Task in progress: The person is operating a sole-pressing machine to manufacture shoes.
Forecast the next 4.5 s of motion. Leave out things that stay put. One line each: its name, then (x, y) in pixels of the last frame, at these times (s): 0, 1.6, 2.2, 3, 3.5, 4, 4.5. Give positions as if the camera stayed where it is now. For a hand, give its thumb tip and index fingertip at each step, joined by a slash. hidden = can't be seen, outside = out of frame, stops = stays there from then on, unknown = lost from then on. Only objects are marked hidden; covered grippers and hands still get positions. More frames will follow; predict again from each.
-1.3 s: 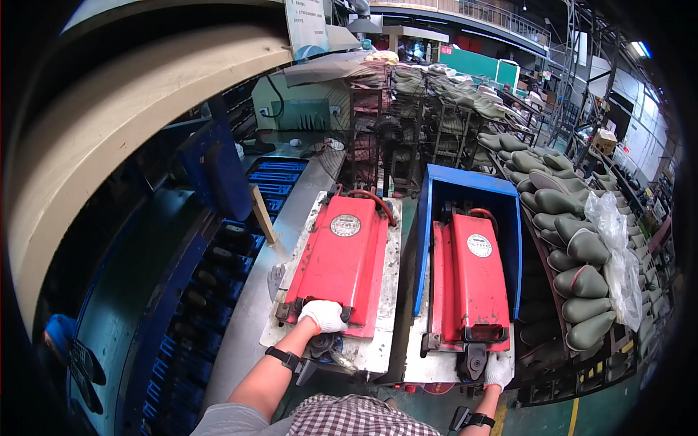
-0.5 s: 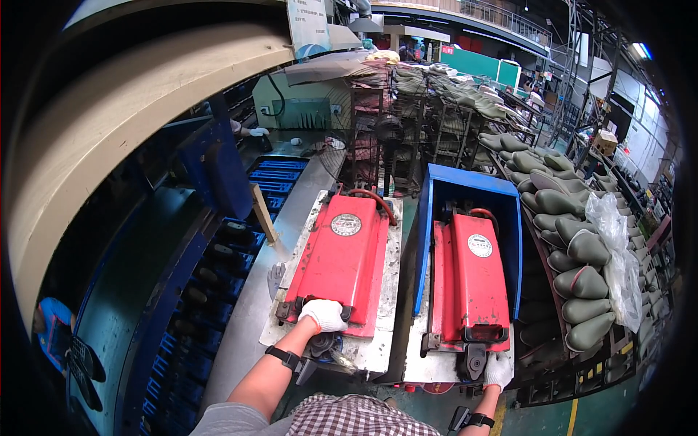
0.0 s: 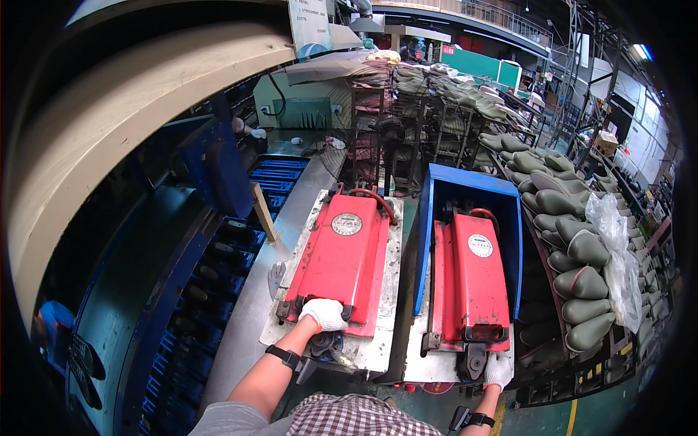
red press lid with grey round label: (339, 261) (339, 262) (335, 256) (324, 223) stops
metal latch with taped lever: (327, 347) (329, 348) (325, 346) (308, 343) (308, 343) (321, 352) (322, 354)
black shoe on green last: hidden hidden hidden (335, 286) (249, 334) (198, 356) (179, 352)
left hand: (344, 326)/(335, 319) (346, 326)/(338, 318) (350, 310)/(339, 301) (288, 315)/(285, 292) (229, 334)/(241, 323) (185, 337)/(188, 345) (157, 369)/(166, 372)
right hand: (493, 353)/(496, 355) (340, 367)/(343, 362) (310, 365)/(316, 372) (344, 279)/(349, 270) (283, 345)/(280, 318) (322, 336)/(324, 326) (320, 335)/(321, 327)

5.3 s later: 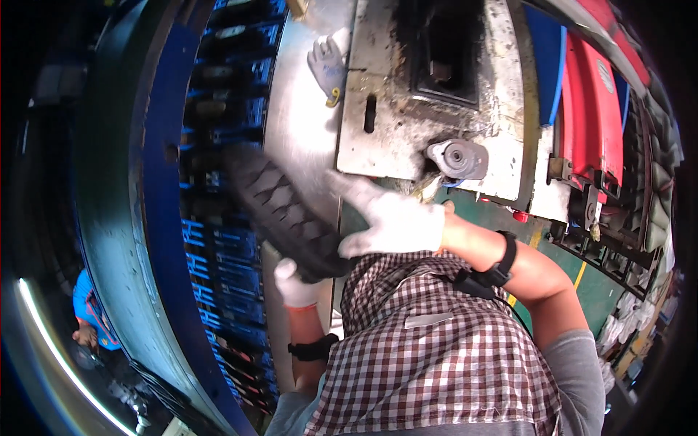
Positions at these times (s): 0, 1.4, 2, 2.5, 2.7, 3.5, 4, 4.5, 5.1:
red press lid with grey round label: (638, 76) (520, 12) (456, 34) stops
red press lid with white round label: (591, 109) (591, 109) (591, 109) (591, 109) (591, 109) (587, 101) (626, 81) (615, 57) (615, 57)
metal latch with taped lever: (449, 166) (449, 166) (451, 173) (457, 153) stops
metal latch with taped lever: (591, 213) (591, 213) (591, 213) (591, 213) (580, 205) (583, 213) stops
black shoe on green last: hidden hidden hidden hidden hidden hidden (587, 129) (558, 123) (284, 223)
left hand: (278, 268)/(307, 225) (564, 35)/(530, 22) (480, 134)/(457, 116) (487, 107)/(464, 103) (522, 117)/(517, 109) (596, 202)/(615, 190) unknown
right hand: (350, 243)/(333, 174) (450, 201)/(444, 192) (411, 188)/(393, 195) (555, 191)/(553, 183) (596, 206)/(595, 209) (576, 209)/(581, 207) (581, 130)/(592, 122) (585, 182)/(563, 153) (453, 194)/(445, 178)

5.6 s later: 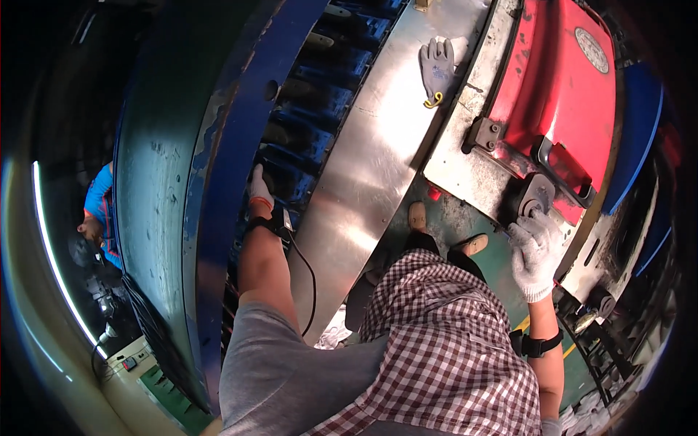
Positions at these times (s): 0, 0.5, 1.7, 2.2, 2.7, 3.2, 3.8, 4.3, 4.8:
metal latch with taped lever: (533, 203) (533, 203) (520, 202) (517, 198) (517, 198) (522, 201) (524, 198) (528, 203) (541, 212)
left hand: (258, 164)/(260, 169) (338, 200)/(312, 184) (338, 188)/(312, 177) (333, 183)/(312, 180) (335, 184)/(314, 179) (339, 185)/(315, 177) unknown
right hand: (519, 244)/(515, 228) (515, 232)/(528, 208) (514, 224)/(520, 220) (513, 219)/(517, 218) (514, 220)/(519, 215) (515, 222)/(523, 215) (518, 219)/(526, 213) (528, 225)/(537, 209) (535, 231)/(544, 219)

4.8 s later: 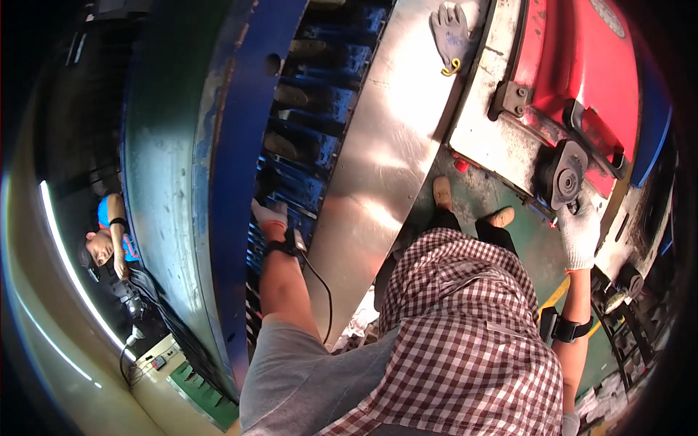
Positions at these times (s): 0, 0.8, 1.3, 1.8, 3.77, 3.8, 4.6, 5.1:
red press lid with grey round label: (583, 71) (583, 71) (583, 71) (583, 71) (583, 71) (583, 71) (579, 43) (568, 36)
red press lid with white round label: hidden hidden hidden hidden (653, 155) (652, 149) (667, 188) (667, 188)
metal latch with taped lever: (567, 180) (564, 183) (566, 199) stops
metal latch with taped lever: (625, 286) (625, 286) (625, 286) (625, 286) (603, 249) (606, 243) (617, 255) (615, 252)
black shoe on green last: (273, 196) (284, 204) (424, 188) (666, 201) hidden hidden hidden hidden
left hand: (254, 205)/(264, 207) (275, 208)/(282, 200) (421, 260)/(423, 188) unknown
right hand: (562, 200)/(570, 187) (558, 203)/(570, 200) (565, 239)/(572, 198) (651, 229)/(670, 215) (614, 287)/(611, 276) (614, 285)/(610, 274) (632, 267)/(627, 268) (633, 261)/(626, 260)

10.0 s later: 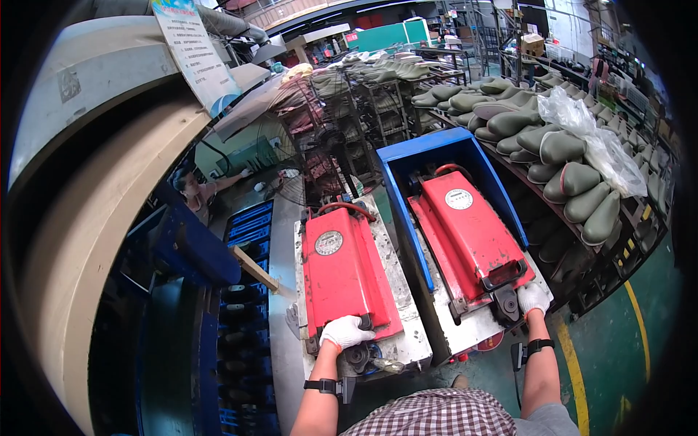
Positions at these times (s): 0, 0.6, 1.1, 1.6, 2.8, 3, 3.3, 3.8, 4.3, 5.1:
red press lid with grey round label: (344, 276) (344, 275) (343, 275) (342, 277) (319, 272) (306, 259) (300, 258) (300, 258) hidden hidden
metal latch with taped lever: (365, 358) (365, 358) (365, 358) (365, 358) (365, 358) (365, 358) (365, 358) (365, 358) (386, 360) (383, 361)
black shoe on green last: hidden hidden hidden hidden hidden hidden (344, 303) (295, 410) (270, 420) (243, 422)
left hand: (374, 336)/(365, 331) (376, 336)/(365, 331) (374, 336)/(365, 331) (375, 336)/(362, 330) (335, 278)/(322, 246) (325, 286)/(309, 253) (295, 360)/(294, 344) (277, 412)/(279, 403) (245, 408)/(248, 416) outside

